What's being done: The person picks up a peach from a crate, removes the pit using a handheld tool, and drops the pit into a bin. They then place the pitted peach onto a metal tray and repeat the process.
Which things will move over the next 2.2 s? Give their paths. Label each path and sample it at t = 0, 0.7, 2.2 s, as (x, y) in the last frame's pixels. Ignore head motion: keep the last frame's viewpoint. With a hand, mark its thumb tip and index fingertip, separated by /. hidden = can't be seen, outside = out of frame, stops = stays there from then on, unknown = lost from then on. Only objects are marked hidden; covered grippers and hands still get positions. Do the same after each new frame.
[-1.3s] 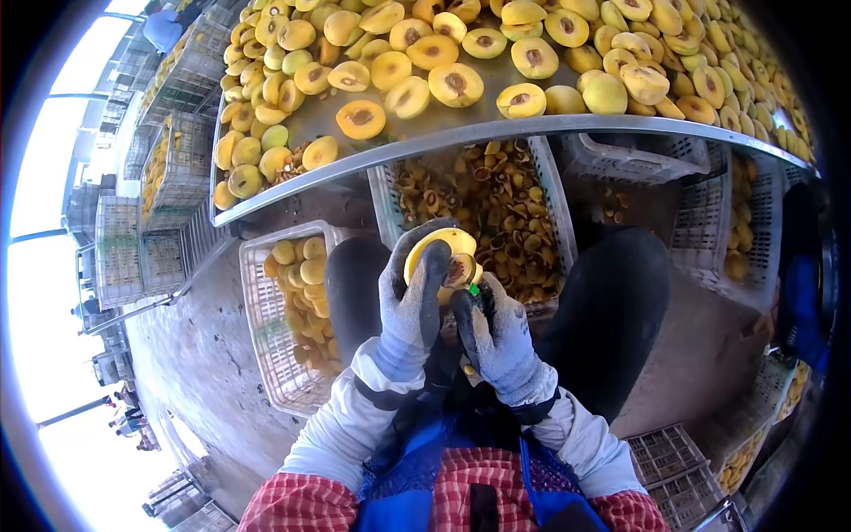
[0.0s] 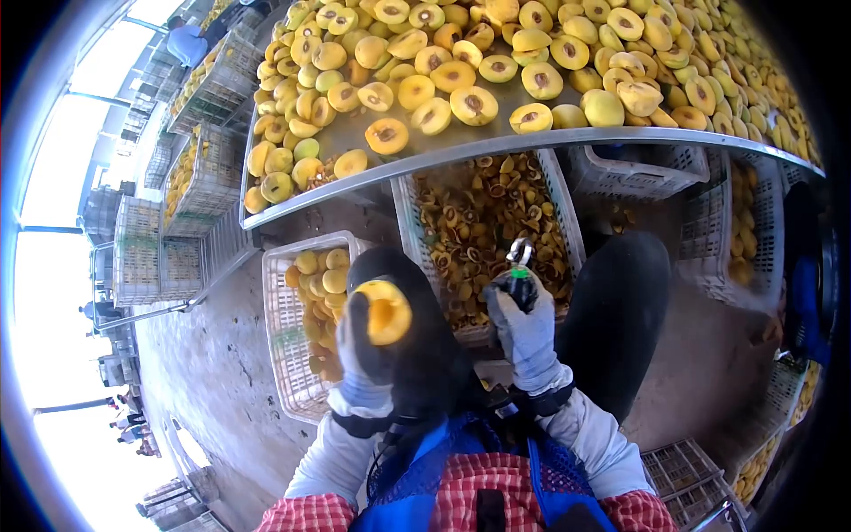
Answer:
metal pitting tool with green collar: (519, 274) (522, 244) (493, 313)
yellow peach half: (387, 136) (413, 135) (330, 301)
left hand: (383, 307)/(366, 283) (417, 135)/(405, 121) (332, 298)/(321, 284)
right hand: (490, 297)/(490, 289) (513, 250)/(506, 258) (509, 299)/(490, 342)

